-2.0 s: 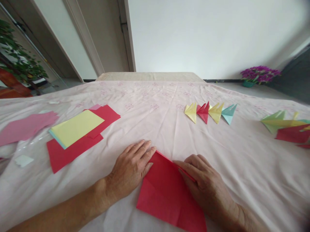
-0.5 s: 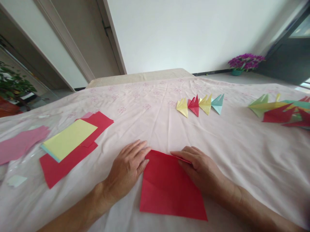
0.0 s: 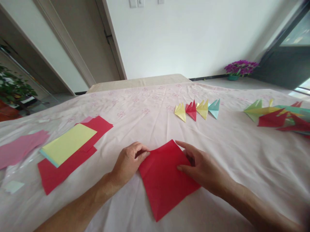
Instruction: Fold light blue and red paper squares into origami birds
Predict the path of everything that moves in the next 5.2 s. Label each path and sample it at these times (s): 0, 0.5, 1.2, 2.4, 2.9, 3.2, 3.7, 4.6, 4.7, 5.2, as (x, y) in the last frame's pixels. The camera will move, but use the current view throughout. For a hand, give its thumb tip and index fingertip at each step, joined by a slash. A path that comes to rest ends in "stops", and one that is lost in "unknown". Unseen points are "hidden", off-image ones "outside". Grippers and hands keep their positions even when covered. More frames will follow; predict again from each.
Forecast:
red origami paper square: (167, 176) (165, 174) (163, 180) (172, 176) (171, 186) (171, 185) (168, 186) (166, 188) stops
left hand: (148, 151)/(150, 153) (145, 156)/(145, 157) (142, 160)/(147, 161) (148, 150)/(149, 149) (149, 169)/(152, 171) (151, 172)/(156, 166) (153, 164)/(157, 152) (151, 159)/(155, 151) (150, 158)/(156, 149) (151, 160)/(159, 149)
right hand: (180, 164)/(174, 141) (183, 163)/(176, 142) (181, 169)/(167, 167) (175, 157)/(171, 147) (181, 166)/(167, 157) (186, 167)/(172, 156) (185, 174)/(170, 163) (178, 177)/(163, 167) stops

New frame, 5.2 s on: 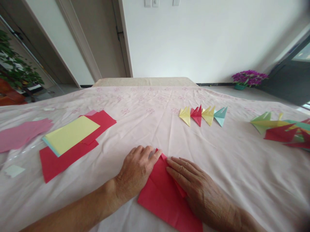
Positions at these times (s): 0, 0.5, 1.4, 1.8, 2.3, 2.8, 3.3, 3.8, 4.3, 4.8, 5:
red origami paper square: (166, 192) (166, 194) (168, 195) (167, 195) (170, 200) (174, 202) (178, 207) (168, 193) (173, 206) (163, 190) (161, 190)
left hand: (152, 160)/(161, 151) (153, 159)/(160, 151) (154, 159)/(160, 151) (154, 159)/(159, 153) (164, 159)/(160, 159) (176, 165)/(161, 154) (175, 165)/(160, 153) (168, 167)/(155, 147) (185, 192)/(182, 165) (165, 161)/(163, 144) (157, 157)/(152, 143)
right hand: (180, 181)/(164, 169) (180, 181)/(165, 170) (181, 192)/(172, 184) (179, 192)/(171, 185) (179, 200)/(172, 193) outside/(175, 197) (194, 231)/(182, 200) (181, 227)/(178, 190) (182, 226)/(178, 191) stops

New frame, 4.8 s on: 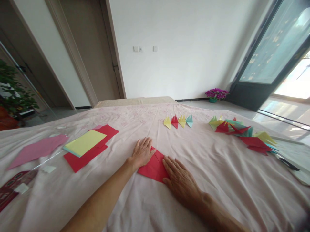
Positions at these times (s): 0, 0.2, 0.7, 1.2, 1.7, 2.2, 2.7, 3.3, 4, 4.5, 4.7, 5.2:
red origami paper square: (155, 166) (153, 165) (149, 165) (149, 152) (149, 153) stops
left hand: (155, 150)/(153, 140) (149, 147)/(146, 140) (140, 156)/(141, 149) (148, 143)/(148, 144) (149, 146)/(151, 146) (150, 147)/(154, 146) (150, 149)/(154, 150) (150, 150)/(156, 149) (150, 149)/(158, 147) stops
right hand: (165, 179)/(163, 161) (166, 178)/(163, 161) (157, 180)/(154, 165) (154, 170)/(146, 161) (166, 158)/(161, 154) (167, 157)/(163, 154) (167, 156)/(163, 153) (168, 156)/(164, 154) (168, 156)/(164, 154) (168, 158)/(164, 154) (168, 159)/(163, 154) (168, 156)/(163, 154)

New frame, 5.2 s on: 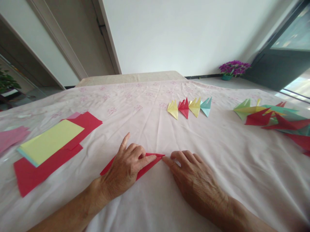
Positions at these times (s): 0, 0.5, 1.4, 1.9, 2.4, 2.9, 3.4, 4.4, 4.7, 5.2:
red origami paper square: (145, 166) (145, 166) (138, 167) (132, 167) (130, 167) (137, 167) (139, 164) (133, 161) (136, 162) (134, 165)
left hand: (145, 159)/(158, 155) (144, 158)/(159, 154) (138, 155)/(146, 155) (126, 157)/(137, 153) (119, 157)/(136, 151) (134, 157)/(143, 152) (131, 167)/(140, 156) (151, 185)/(147, 154) (144, 185)/(141, 152) (139, 180)/(132, 151)
right hand: (173, 169)/(166, 165) (173, 168)/(167, 165) (171, 167)/(164, 161) (173, 167)/(164, 159) (175, 167)/(164, 159) (174, 168)/(164, 162) (175, 168)/(165, 161) (175, 169)/(164, 160) (175, 168)/(165, 162) (168, 168)/(164, 156)

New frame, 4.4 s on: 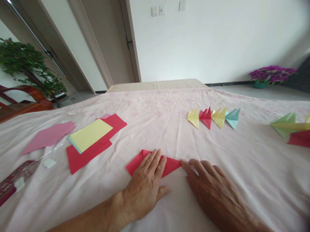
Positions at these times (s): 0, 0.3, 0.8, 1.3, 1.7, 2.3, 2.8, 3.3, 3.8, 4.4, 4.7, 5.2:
red origami paper square: (154, 164) (157, 165) (156, 167) (154, 168) (151, 168) (146, 176) (160, 185) (163, 182) (167, 193) (178, 172) (179, 175) (171, 178)
left hand: (171, 190)/(168, 159) (165, 189)/(162, 156) (160, 182)/(154, 154) (159, 181)/(154, 155) (145, 175)/(142, 153) (137, 182)/(136, 171) outside (154, 197)/(163, 174) (175, 229)/(170, 182) (168, 192)/(169, 165) (168, 189)/(171, 165) (156, 164)/(161, 150)
right hand: (196, 180)/(185, 169) (197, 179)/(185, 170) (190, 176)/(186, 164) (158, 184)/(160, 159) (171, 179)/(170, 157) (163, 187)/(164, 169) (171, 161)/(167, 159) (178, 172)/(186, 144) (183, 187)/(192, 155) (190, 170)/(179, 147) (186, 156)/(180, 153) (185, 167)/(170, 157)

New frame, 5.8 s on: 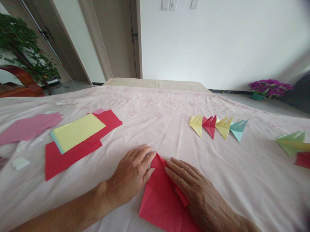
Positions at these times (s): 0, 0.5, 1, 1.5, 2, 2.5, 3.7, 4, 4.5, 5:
red origami paper square: (166, 197) (166, 197) (166, 197) (175, 202) (174, 201) (173, 202) (176, 208) (176, 208) (170, 206) (167, 196)
left hand: (151, 167)/(158, 154) (150, 165)/(157, 153) (152, 164)/(162, 154) (153, 166)/(161, 156) (153, 165)/(160, 155) (153, 163)/(160, 155) (169, 191)/(177, 167) (171, 197)/(180, 171) (168, 194)/(175, 169) (154, 165)/(159, 149)
right hand: (182, 187)/(162, 169) (180, 185)/(162, 169) (182, 186)/(162, 169) (196, 180)/(178, 174) (188, 189)/(177, 179) (188, 193)/(176, 181) (192, 198)/(178, 185) (196, 210)/(178, 191) (178, 205)/(175, 176) outside/(187, 192)

